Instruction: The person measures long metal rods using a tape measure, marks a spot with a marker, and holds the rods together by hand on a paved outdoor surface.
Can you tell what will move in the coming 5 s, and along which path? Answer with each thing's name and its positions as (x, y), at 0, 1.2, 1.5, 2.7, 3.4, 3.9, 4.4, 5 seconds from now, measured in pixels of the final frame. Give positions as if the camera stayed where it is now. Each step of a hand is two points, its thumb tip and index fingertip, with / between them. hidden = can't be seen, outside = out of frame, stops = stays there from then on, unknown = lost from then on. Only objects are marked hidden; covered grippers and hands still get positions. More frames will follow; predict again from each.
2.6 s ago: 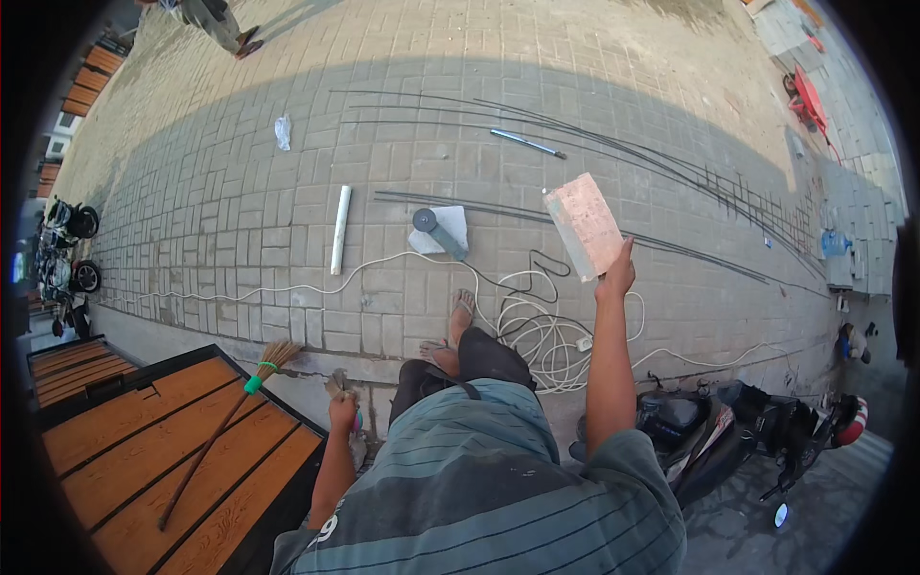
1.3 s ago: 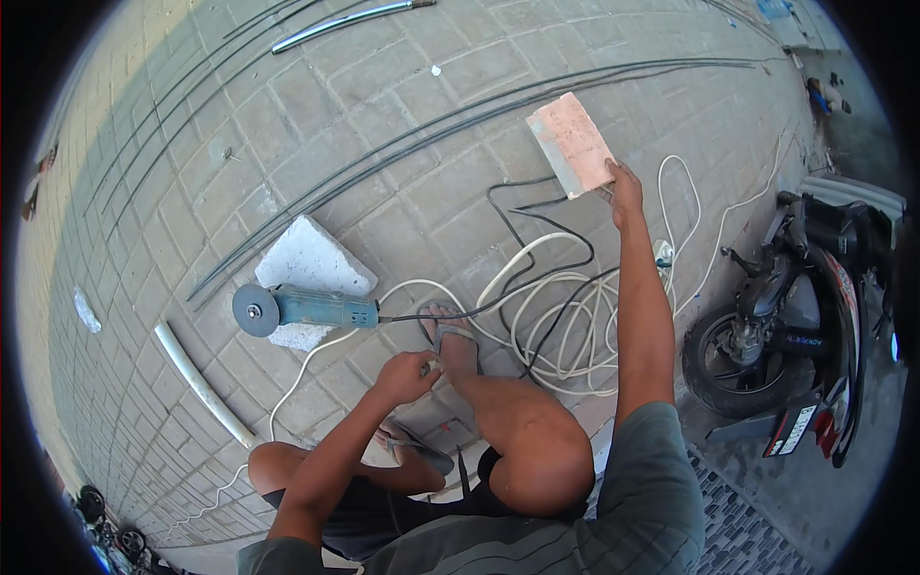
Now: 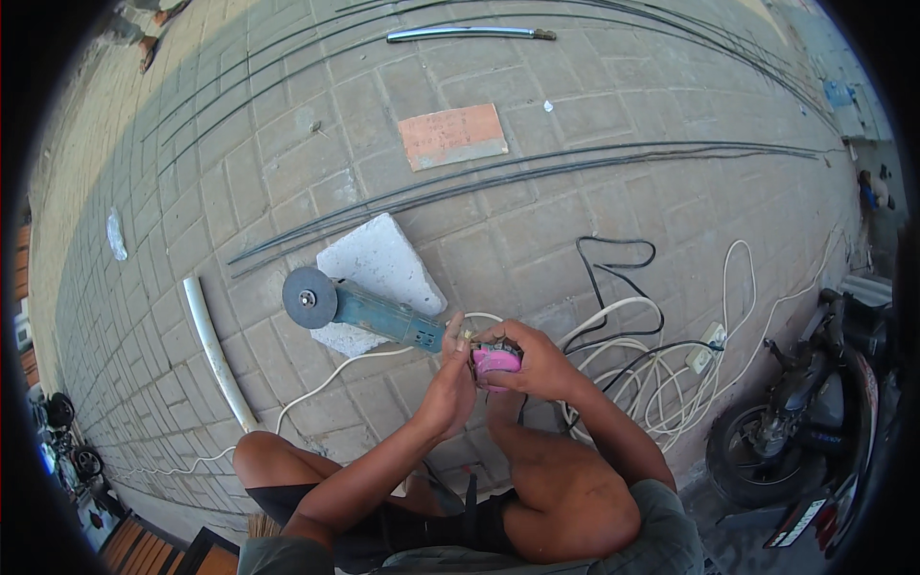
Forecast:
pink tape measure: (496, 364) (629, 214) stops
teal angle grinder: (362, 310) (360, 307) (609, 234) (686, 212) stops
chrome metal pipe: (471, 32) (471, 32) (471, 32) (471, 32) (455, 38) (488, 87) stops
pair of long steel rods: (417, 4) (417, 4) (417, 4) (417, 4) (417, 4) (417, 4) outside (432, 19)
long steel rod: (478, 19) (478, 19) (478, 19) (478, 19) (478, 19) (478, 19) (456, 35) (455, 42)
small white marker: hidden (340, 375) hidden hidden (309, 151) (311, 156) (317, 152) (323, 149)
left hand: (461, 340)/(465, 316) (325, 365)/(325, 356) (347, 350)/(352, 343) (364, 134)/(342, 115) (360, 146)/(340, 126) (363, 151)/(342, 132) unknown
right hand: (482, 379)/(483, 337) (400, 350)/(399, 304) (580, 282)/(610, 262) (574, 166)/(586, 145) (456, 50)/(451, 38) (463, 39)/(454, 4) (462, 28)/(458, 5) (472, 32)/(469, 24)

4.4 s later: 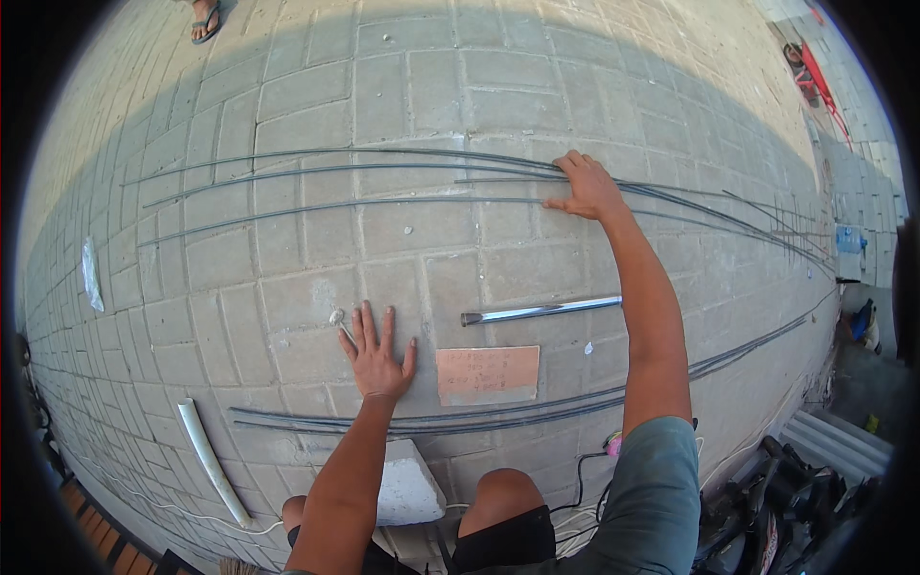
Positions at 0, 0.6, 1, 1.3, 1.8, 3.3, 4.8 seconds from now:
pair of long steel rods: (539, 165) (531, 208) (554, 215) (555, 247) (585, 266) (509, 252) (509, 252)
long steel rod: (539, 201) (534, 207) (544, 210) (545, 242) (573, 261) hidden hidden
shorter steel rod: hidden hidden hidden hidden hidden (784, 220) (727, 298)
right hand: (552, 205)/(559, 163) (561, 214)/(561, 199) (551, 209)/(551, 206) (544, 246)/(549, 242) (575, 252)/(586, 239) (634, 322)/(644, 312) (634, 306)/(634, 301)

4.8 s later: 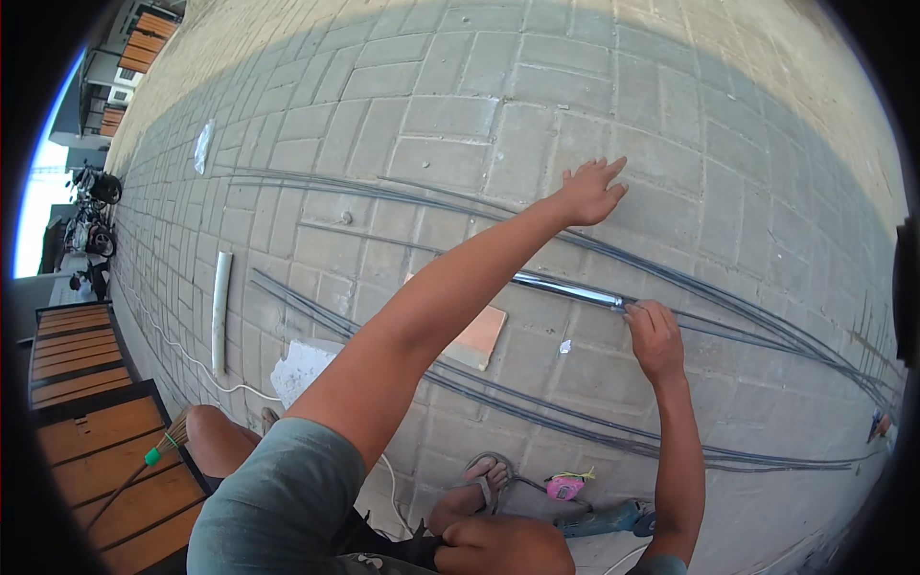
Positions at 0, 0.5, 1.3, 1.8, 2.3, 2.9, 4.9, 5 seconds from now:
shorter steel rod: (690, 329) (690, 329) (588, 357) (516, 340) (414, 460) (414, 460) (380, 322) (381, 321)
shorter steel rod: (747, 338) (593, 347) (466, 444) (561, 363) (534, 413) (583, 411) (540, 362) (540, 362)
left hand: (612, 186)/(607, 164) (310, 262)/(310, 238) (322, 247)/(325, 241) (298, 249)/(291, 246) (373, 296)/(375, 328) (378, 310)/(370, 298) (322, 266)/(323, 258) (322, 266)/(323, 259)
right hand: (630, 319)/(631, 312) (486, 262)/(490, 254) (407, 324)/(416, 319) (397, 326)/(404, 322) (347, 343)/(354, 334) (567, 356)/(549, 349) (521, 268)/(516, 240) (520, 264)/(514, 235)

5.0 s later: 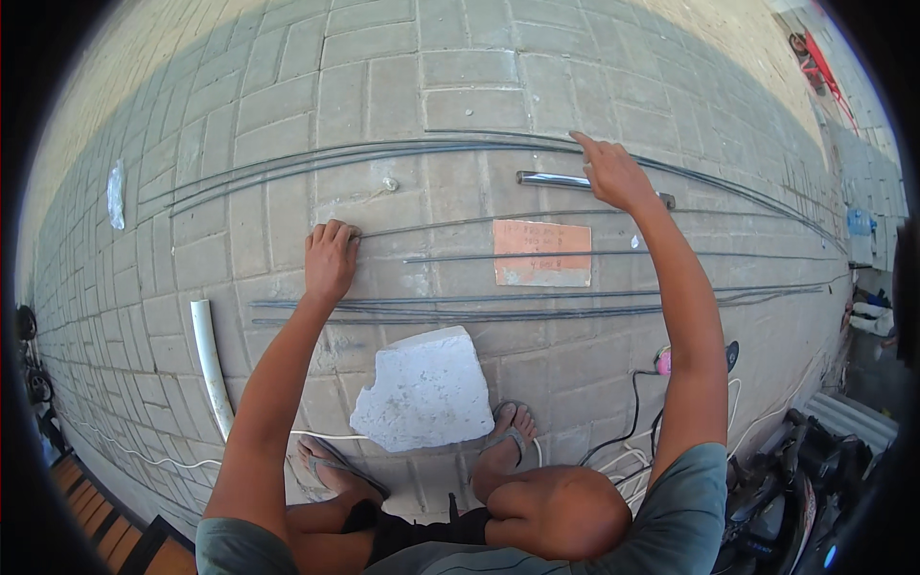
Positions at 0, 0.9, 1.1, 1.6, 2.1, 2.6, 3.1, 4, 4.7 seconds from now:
chrome metal pipe: (586, 183) (558, 105) (549, 97) stops
long steel rod: (532, 149) hidden hidden hidden hidden hidden hidden (505, 206) (538, 213)
shorter steel rod: (604, 211) (630, 205) (628, 216) (639, 224) (657, 244) (665, 254) stops
shorter steel rod: (647, 160) (647, 160) (647, 160) (647, 160) (647, 160) (647, 160) (625, 161) (630, 211) (723, 269)
left hand: (354, 244)/(352, 235) (416, 236)/(426, 226) (443, 235)/(451, 227) (440, 233)/(450, 225) (428, 272)/(426, 261) (397, 224)/(394, 219) (393, 234)/(392, 227) (369, 225)/(362, 208) (501, 252)/(499, 227)
right hand: (586, 177)/(572, 154) (543, 116)/(525, 100) (537, 197)/(537, 189) (553, 236)/(549, 227) (564, 253)/(564, 248) (560, 190)/(562, 178) (547, 156)/(550, 149) (572, 208)/(566, 202) (544, 230)/(564, 234)

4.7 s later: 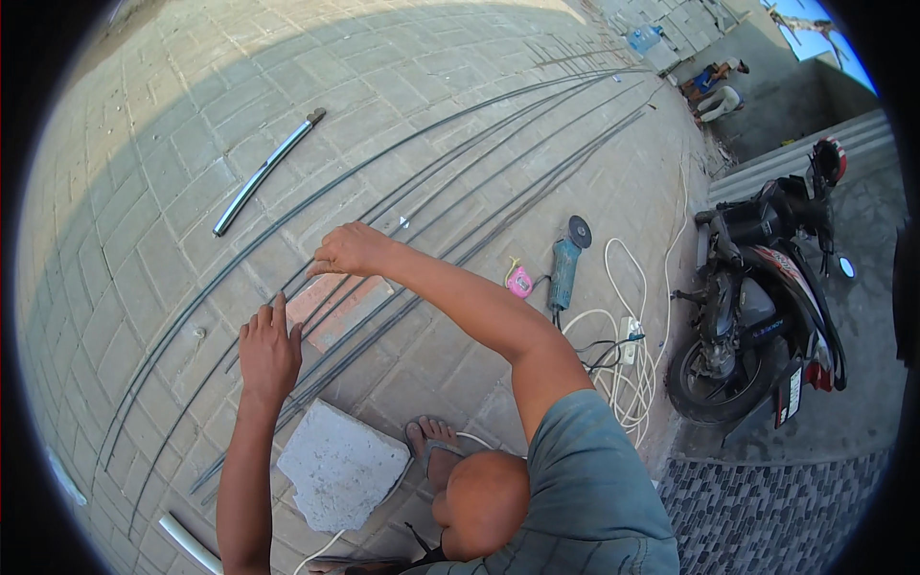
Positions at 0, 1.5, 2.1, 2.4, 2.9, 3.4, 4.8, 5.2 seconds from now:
pair of long steel rods: (302, 206) (302, 206) (302, 206) (302, 206) (302, 206) (302, 206) (233, 281) (208, 313)
long steel rod: (309, 269) (258, 317) (273, 267) (369, 239) (291, 306) (361, 259) (441, 188) (441, 188)
shorter steel rod: (410, 194) (418, 208) (428, 200) (428, 200) (428, 200) hidden hidden hidden
left hand: (292, 324)/(278, 307) (189, 400)/(182, 391) (152, 417)/(152, 410) (165, 416)/(162, 410) (259, 342)/(256, 336) (205, 393)/(204, 385) (175, 369)/(172, 358) (176, 365)/(172, 360)
right hand: (312, 280)/(336, 267) (397, 251)/(396, 246) (289, 278)/(286, 254) (383, 220)/(391, 212) (343, 271)/(331, 255) (398, 236)/(394, 234) (340, 233)/(328, 226) (242, 277)/(244, 268)

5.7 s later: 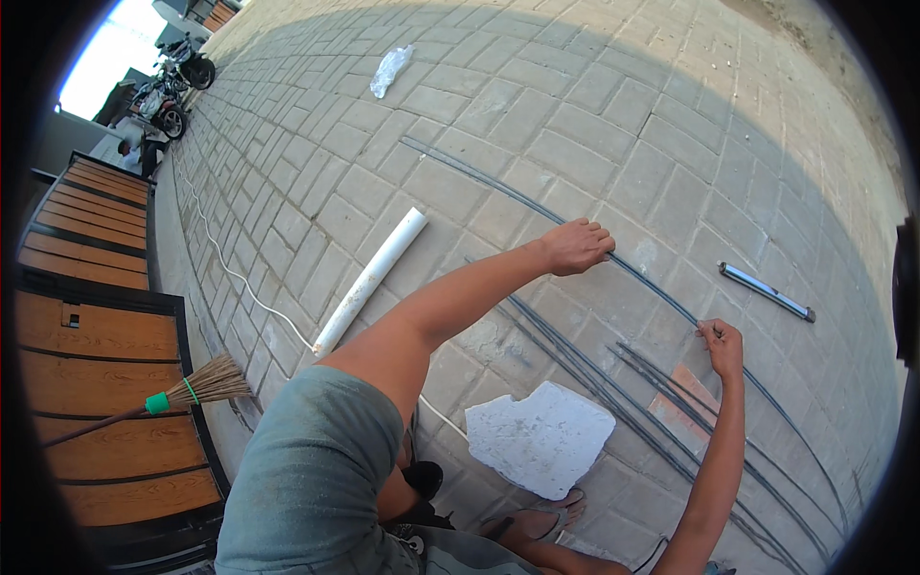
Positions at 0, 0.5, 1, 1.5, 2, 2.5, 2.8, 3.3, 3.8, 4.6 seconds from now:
pair of long steel rods: (664, 295) (722, 323) (678, 373) (670, 369) (682, 387) (713, 419) (703, 384) (709, 410) (730, 436) (741, 437)
left hand: (606, 262)/(604, 252) (578, 223)/(579, 208) (568, 249)/(567, 245) (556, 240)/(555, 235) (568, 277)/(566, 271) (645, 357)/(647, 342) (625, 308)/(613, 298) (674, 388)/(660, 378) (647, 322)/(646, 315) (624, 353)/(622, 344)
right hand: (703, 324)/(702, 332) (689, 305)/(703, 315) (668, 362)/(674, 381) (659, 370)/(667, 388) (664, 379)/(673, 394) (718, 429)/(728, 441) (745, 445)/(754, 456) (689, 390)/(691, 389) (720, 424)/(725, 433) (723, 425)/(730, 431)

